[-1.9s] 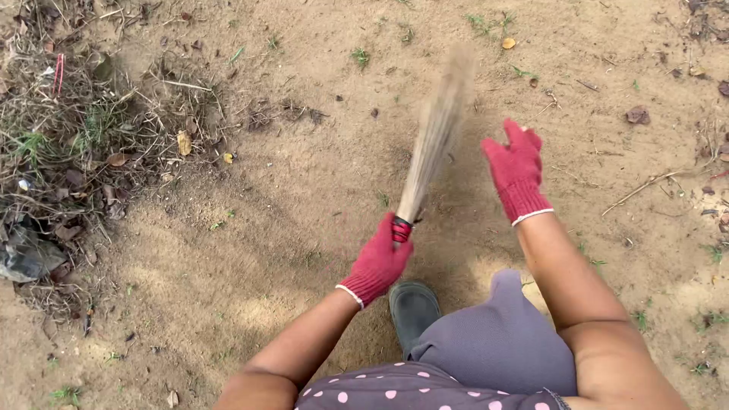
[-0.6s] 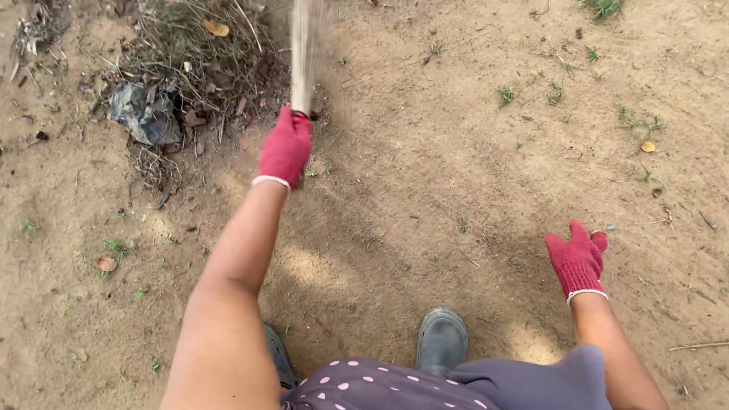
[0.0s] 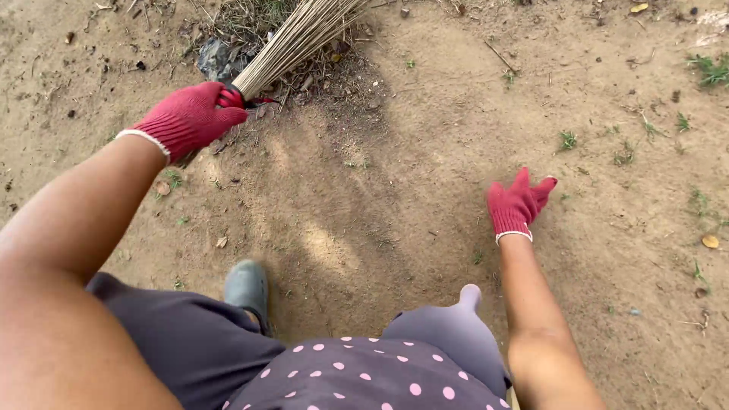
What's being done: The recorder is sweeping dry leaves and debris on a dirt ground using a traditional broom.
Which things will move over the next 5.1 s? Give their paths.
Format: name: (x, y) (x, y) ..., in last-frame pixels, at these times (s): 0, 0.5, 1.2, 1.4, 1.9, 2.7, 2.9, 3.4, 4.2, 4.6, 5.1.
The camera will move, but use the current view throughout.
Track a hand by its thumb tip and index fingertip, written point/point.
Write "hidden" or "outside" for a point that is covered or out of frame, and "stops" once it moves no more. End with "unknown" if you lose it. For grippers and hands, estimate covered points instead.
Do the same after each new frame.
stick broom with red binding: (279, 55) (318, 136) outside (291, 56) (259, 60) (180, 40) (73, 96) (59, 77) (165, 67) (170, 81) (233, 69)
crumpled black plastic bag: (219, 59) (219, 59) (219, 59) (219, 59) (219, 59) outside (202, 10) stops
large pile of dry leaves and twigs: (279, 28) (279, 28) outside outside outside outside outside stops
left hand: (247, 117)/(223, 112) (269, 153)/(263, 146) outside/(235, 2) (254, 76)/(255, 78) (222, 95)/(219, 98) (154, 90)/(152, 99) (115, 122)/(117, 132) (112, 83)/(104, 92) (186, 113)/(176, 112) (177, 131)/(185, 130) (122, 213)/(129, 216)
right hand: (494, 184)/(529, 170) (437, 167)/(456, 142) (362, 153)/(391, 140) (359, 152)/(387, 149) (352, 148)/(369, 159) (339, 115)/(366, 103) (316, 112)/(342, 90) (272, 114)/(295, 83) (261, 121)/(286, 91) (184, 123)/(197, 101) (269, 93)/(253, 83)

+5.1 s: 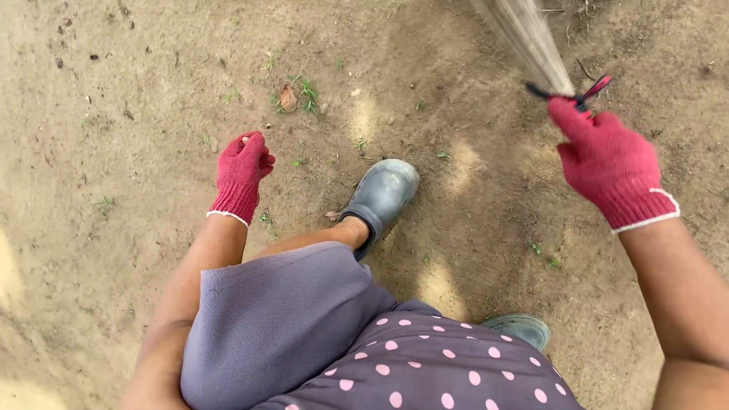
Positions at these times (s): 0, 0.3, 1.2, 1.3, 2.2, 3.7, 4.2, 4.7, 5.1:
stick broom with red binding: (541, 55) (518, 58) (498, 18) (448, 58) outside outside outside outside outside
left hand: (257, 139)/(260, 137) (251, 157)/(253, 155) (254, 184)/(231, 173) (257, 165)/(234, 153) (466, 40)/(464, 17) (716, 58)/(685, 42) outside outside outside
right hand: (565, 146)/(552, 105) (576, 154)/(541, 129) (521, 111)/(510, 72) (504, 154)/(480, 113) outside outside outside outside outside

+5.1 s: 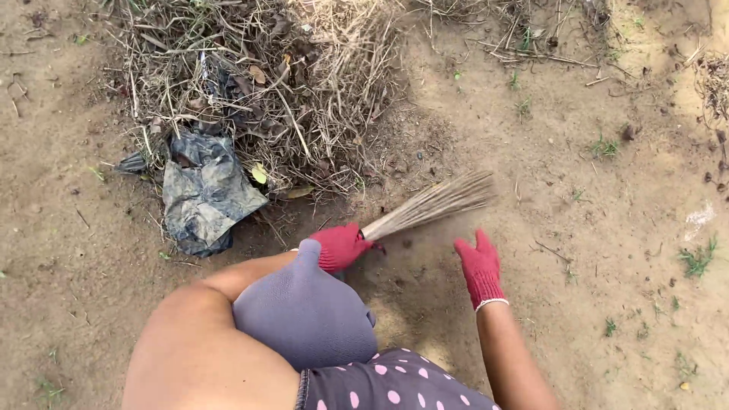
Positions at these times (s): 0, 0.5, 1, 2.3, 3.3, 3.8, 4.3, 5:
stick broom with red binding: (416, 208) (255, 75) (298, 87) (283, 152) (261, 243) (237, 201) (161, 61) (77, 57)
crumpled black plastic bag: (206, 191) (140, 172) (175, 181) (175, 181) (175, 181) (182, 161) (127, 63) outside
large pile of dry leaves and twigs: (268, 91) (214, 35) (200, 17) (185, 87) (185, 87) (185, 87) (218, 51) (228, 60)
left hand: (370, 242)/(353, 237) (251, 101)/(229, 109) (284, 146)/(265, 149) (266, 237)/(250, 235) (221, 340)/(200, 327) (280, 215)/(260, 221) (175, 129)/(156, 120) outside
right hand: (456, 242)/(481, 226) (431, 264)/(454, 238) (422, 256)/(447, 226) (412, 232)/(434, 233) (363, 97)/(365, 107) (351, 178)/(374, 148) (378, 189)/(398, 170) (376, 200)/(391, 179)

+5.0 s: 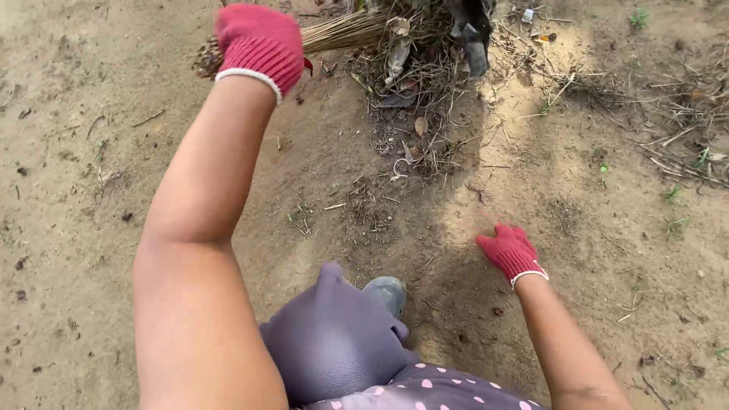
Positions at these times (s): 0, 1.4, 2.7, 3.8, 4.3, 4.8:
stick broom with red binding: (325, 35) (279, 122) (317, 48) (420, 67) (602, 137) (721, 228)
crumpled black plastic bag: (469, 32) (512, 76) stops
large pile of dry leaves and twigs: (421, 63) (420, 21) stops
left hand: (265, 41)/(245, 35) (216, 164)/(209, 141) (327, 114)/(304, 88) (453, 194)/(454, 166) (543, 227)/(537, 194) (530, 232)/(533, 197)
right hand: (477, 237)/(499, 226) (498, 235)/(520, 225) (452, 240)/(475, 206) (461, 188)/(452, 174) (566, 239)/(581, 222) (656, 313)/(714, 291)

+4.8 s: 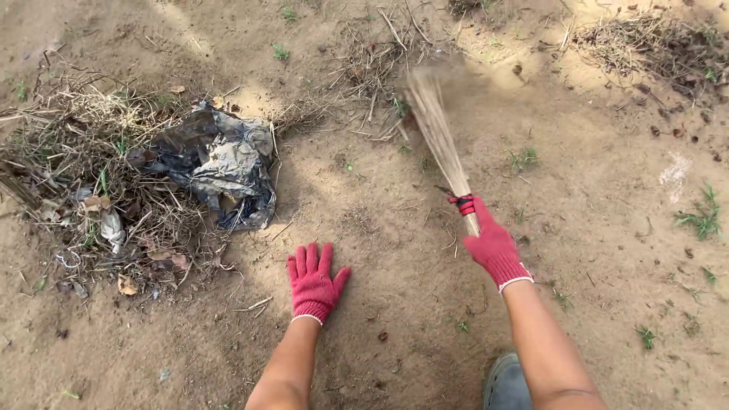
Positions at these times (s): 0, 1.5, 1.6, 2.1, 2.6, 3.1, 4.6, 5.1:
stick broom with red binding: (444, 154) (424, 155) (361, 182) (353, 196) (516, 342) (492, 270) (410, 185) (338, 175)
left hand: (349, 267)/(328, 241) (346, 265)/(325, 239) (347, 268)/(327, 241) (374, 259)/(369, 252) (448, 383)/(444, 346) (446, 330)/(430, 312) (408, 237)/(399, 249) (379, 215)/(365, 222)
right hand: (470, 240)/(480, 195) (431, 238)/(443, 196) (389, 265)/(393, 217) (383, 290)/(385, 250) (590, 286)/(603, 253) (560, 316)/(574, 292) (551, 282)/(562, 259) (525, 229)/(540, 211)

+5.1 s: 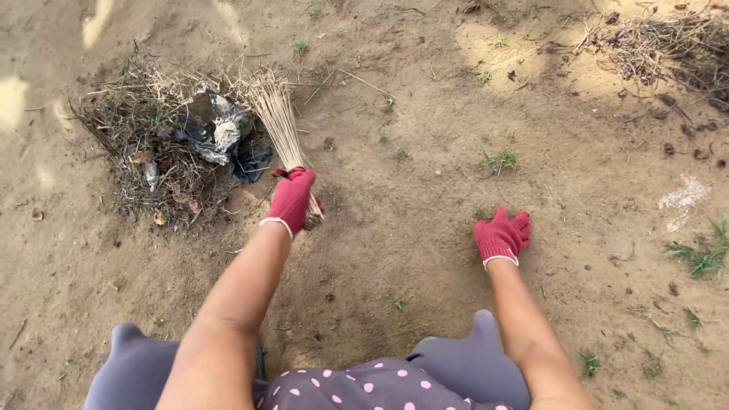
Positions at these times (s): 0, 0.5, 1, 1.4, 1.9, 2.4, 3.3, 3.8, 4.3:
stick broom with red binding: (282, 134) (355, 118) (330, 50) (330, 6) (409, 14) outside (663, 209) (705, 192) (710, 124)
small pile of dry grass and twigs: (666, 51) (666, 51) (666, 51) (666, 51) (666, 51) (666, 51) (691, 40) (690, 32) (637, 16)
left hand: (313, 172)/(308, 178) (324, 158)/(309, 148) (325, 108)/(316, 108) (343, 60)/(337, 64) (394, 65)/(386, 65) (387, 20)/(378, 19) (576, 220)/(584, 195) (623, 217)/(625, 188) (647, 179)/(647, 181)
right hand: (479, 218)/(501, 204) (492, 227)/(509, 210) (467, 204)/(484, 191) (425, 175)/(440, 164) (452, 153)/(469, 141) (538, 228)/(551, 217) (670, 253)/(708, 270) (668, 248)/(708, 267) (634, 189)/(625, 180)

